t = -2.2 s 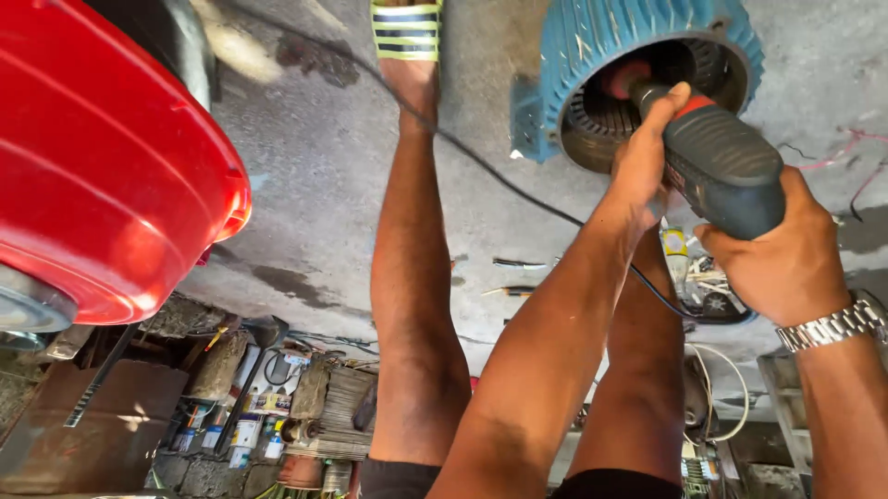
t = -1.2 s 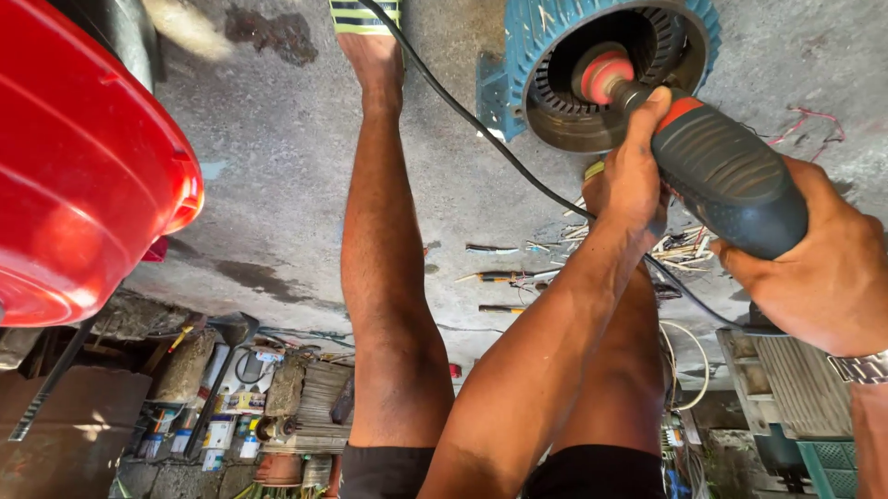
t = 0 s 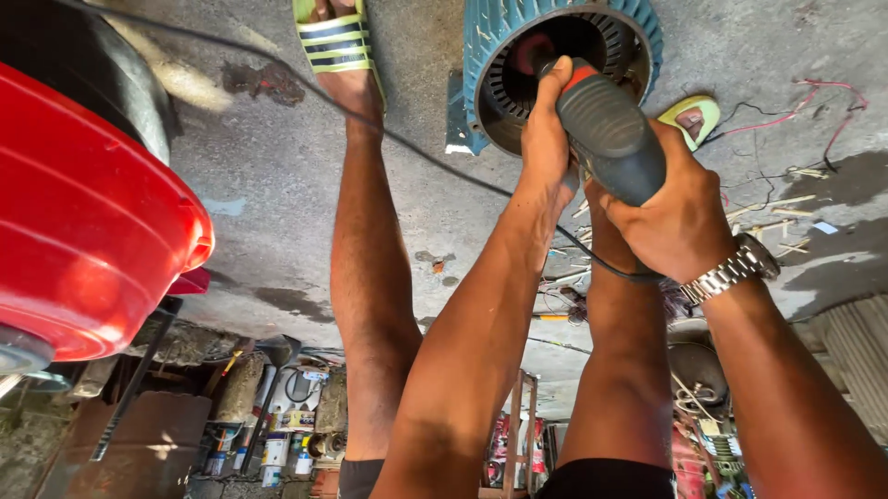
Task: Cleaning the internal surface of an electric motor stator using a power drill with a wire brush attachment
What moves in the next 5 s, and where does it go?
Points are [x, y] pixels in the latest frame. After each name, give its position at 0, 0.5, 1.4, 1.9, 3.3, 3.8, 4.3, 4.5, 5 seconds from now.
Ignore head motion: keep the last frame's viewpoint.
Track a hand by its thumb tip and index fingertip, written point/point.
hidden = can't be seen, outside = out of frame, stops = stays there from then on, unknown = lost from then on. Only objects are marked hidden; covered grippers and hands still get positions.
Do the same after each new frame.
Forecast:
corded power drill with red wire brush: [592, 107] [578, 112] [598, 160] [583, 126] [584, 107] [593, 88] [589, 127] [586, 128] [583, 121]
left hand: [557, 70]/[589, 91] [545, 73]/[574, 83] [560, 117]/[589, 133] [555, 85]/[583, 97] [568, 62]/[588, 86] [571, 42]/[595, 67] [570, 84]/[590, 103] [593, 73]/[578, 102] [566, 66]/[584, 89]
right hand: [611, 203]/[642, 128] [605, 211]/[630, 128] [623, 259]/[654, 169] [605, 223]/[637, 139] [593, 213]/[636, 133] [593, 200]/[641, 117] [588, 244]/[644, 166] [576, 237]/[626, 164] [591, 236]/[646, 146]

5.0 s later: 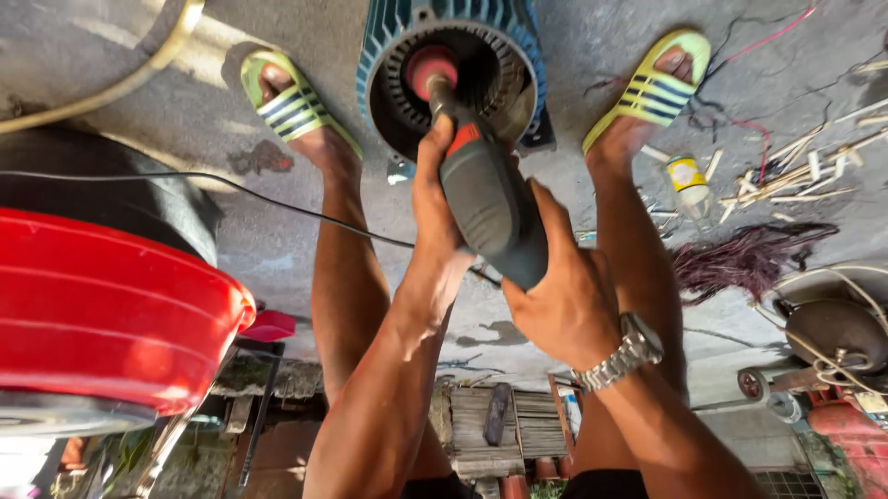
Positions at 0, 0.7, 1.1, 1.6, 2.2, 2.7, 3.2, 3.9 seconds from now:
corded power drill with red wire brush: [475, 164] [490, 156] [482, 162] [474, 168] [489, 188] [495, 195] [493, 173] [440, 278]
left hand: [440, 121]/[479, 128] [460, 106]/[495, 133] [454, 121]/[505, 137] [446, 128]/[500, 135] [464, 153]/[504, 158] [473, 138]/[514, 152] [462, 131]/[510, 141] [436, 289]/[454, 243]
right hand: [516, 269]/[539, 173] [521, 253]/[537, 165] [524, 264]/[527, 178] [519, 279]/[522, 184] [531, 298]/[543, 215] [513, 284]/[520, 220] [523, 273]/[542, 196] [564, 292]/[577, 253]

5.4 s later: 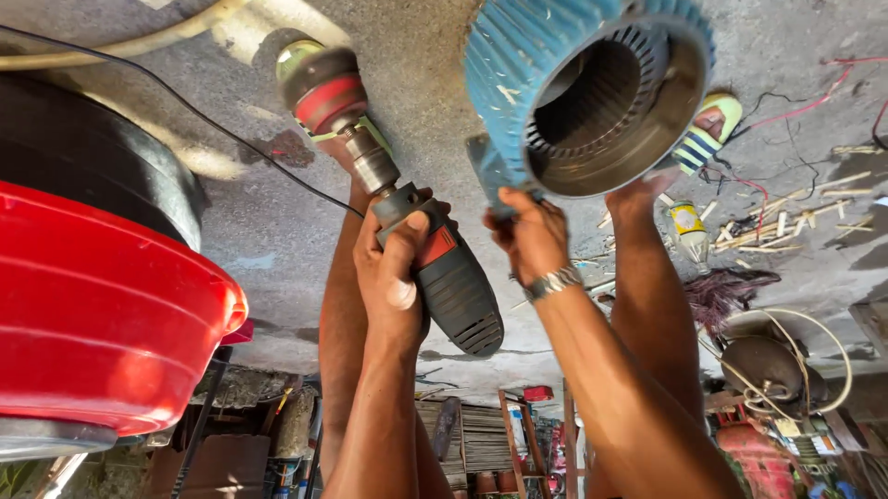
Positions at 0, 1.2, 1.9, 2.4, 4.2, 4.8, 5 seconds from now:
corded power drill with red wire brush: [413, 226] [445, 233] [412, 232] [435, 222] [569, 266] [575, 260] [565, 260]
blue finned motor stator housing: [586, 90] [789, 55] [678, 25] [585, 100] [555, 104] stops
left hand: [425, 214]/[421, 206] [449, 228]/[448, 207] [415, 220]/[417, 204] [450, 201]/[445, 201] [569, 252]/[572, 241] [580, 240]/[583, 240] [563, 234]/[575, 239]
right hand: [505, 189]/[510, 199] outside [690, 47]/[666, 26] [643, 165]/[609, 170] [620, 340]/[603, 327] [558, 358]/[616, 293] [556, 355]/[610, 284]

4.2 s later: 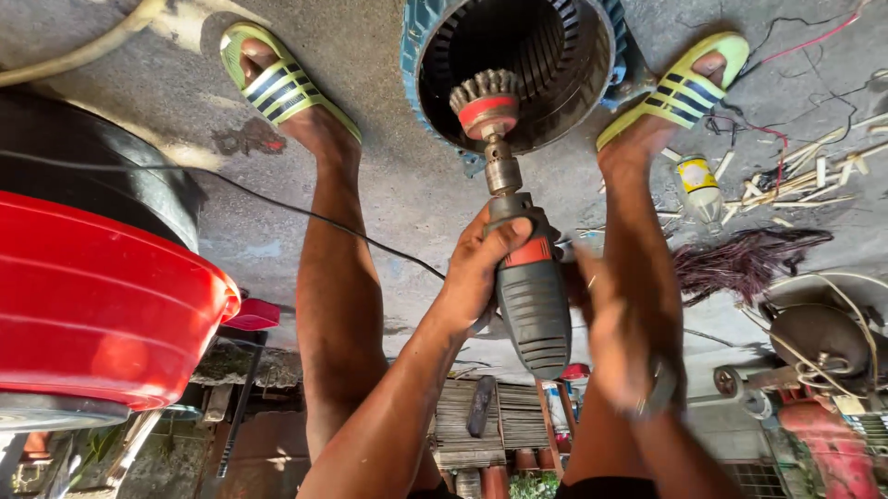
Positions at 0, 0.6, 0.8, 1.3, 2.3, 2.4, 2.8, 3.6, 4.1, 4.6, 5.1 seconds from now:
corded power drill with red wire brush: [523, 249] [535, 243] [522, 243] [518, 254] [491, 247] [495, 254] [489, 243] [500, 248] [497, 246] [500, 250] [511, 259]
left hand: [519, 235]/[528, 223] [532, 222]/[544, 220] [513, 217]/[533, 220] [508, 232]/[526, 221] [480, 227]/[502, 223] [482, 226]/[503, 228] [478, 214]/[503, 214] [479, 225]/[503, 228] [474, 211]/[509, 221] [490, 207]/[494, 234] [501, 208]/[504, 235]
right hand: [603, 322]/[586, 309] [527, 345]/[579, 275] [522, 342]/[568, 266] [537, 378]/[570, 281] [507, 378]/[539, 282] [510, 374]/[541, 283] [507, 368]/[542, 272] [502, 386]/[556, 284] [501, 382]/[548, 271] [511, 383]/[552, 278] [517, 377]/[557, 275]

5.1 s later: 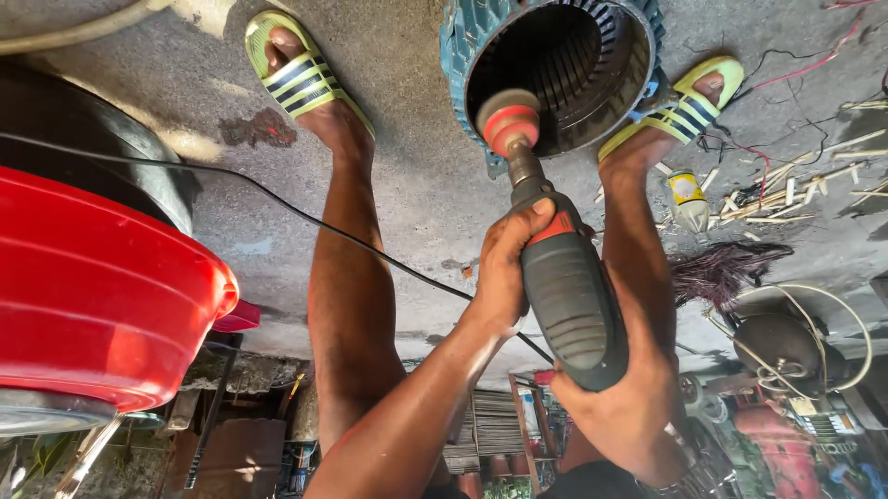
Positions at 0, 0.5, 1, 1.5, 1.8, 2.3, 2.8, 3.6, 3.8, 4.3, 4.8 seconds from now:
corded power drill with red wire brush: [556, 249] [566, 241] [564, 241] [565, 252] [571, 253] [562, 245] [535, 219] [524, 217] [532, 228] stops
left hand: [552, 196]/[551, 225] [550, 207]/[576, 223] [548, 206]/[574, 221] [552, 215]/[580, 229] [559, 218]/[581, 231] [541, 208]/[571, 218] [515, 189]/[543, 192] [516, 182]/[538, 202] [532, 183]/[544, 206] [535, 186]/[539, 211] [529, 182]/[534, 206]
right hand: [555, 369]/[601, 267] [580, 370]/[617, 270] [583, 372]/[617, 264] [578, 378]/[621, 275] [560, 374]/[621, 287] [574, 357]/[623, 276] [551, 335]/[593, 252] [539, 336]/[582, 248] [540, 337]/[592, 253] [539, 338]/[581, 249] [534, 334]/[577, 245]

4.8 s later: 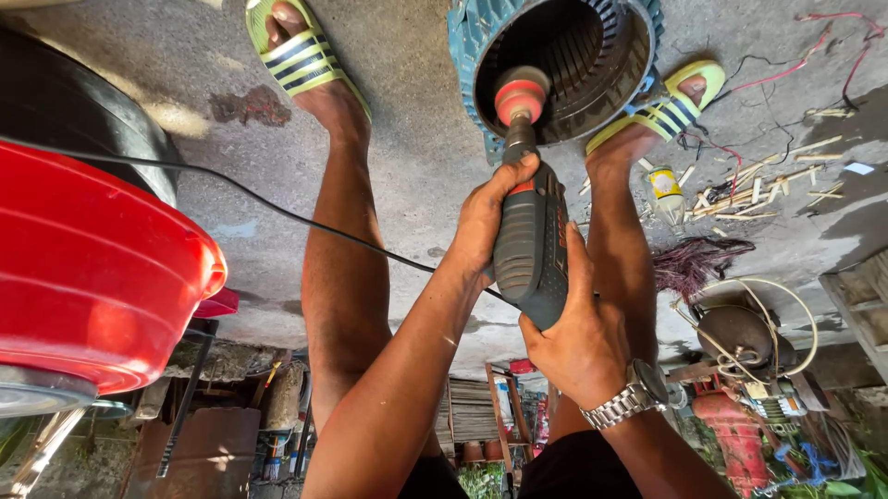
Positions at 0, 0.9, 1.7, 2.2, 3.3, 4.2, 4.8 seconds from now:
corded power drill with red wire brush: [527, 207] [589, 190] [581, 168] [580, 157] [597, 161] [581, 163] [588, 193]
left hand: [532, 160]/[534, 186] [573, 176]/[589, 182] [566, 147]/[573, 159] [552, 142]/[566, 153] [578, 138]/[580, 162] [555, 146]/[577, 143] [560, 176]/[580, 191]
right hand: [532, 309]/[574, 223] [599, 306]/[639, 216] [574, 281]/[616, 213] [575, 270]/[611, 194] [591, 276]/[599, 242] [566, 266]/[611, 199] [571, 310]/[628, 227]

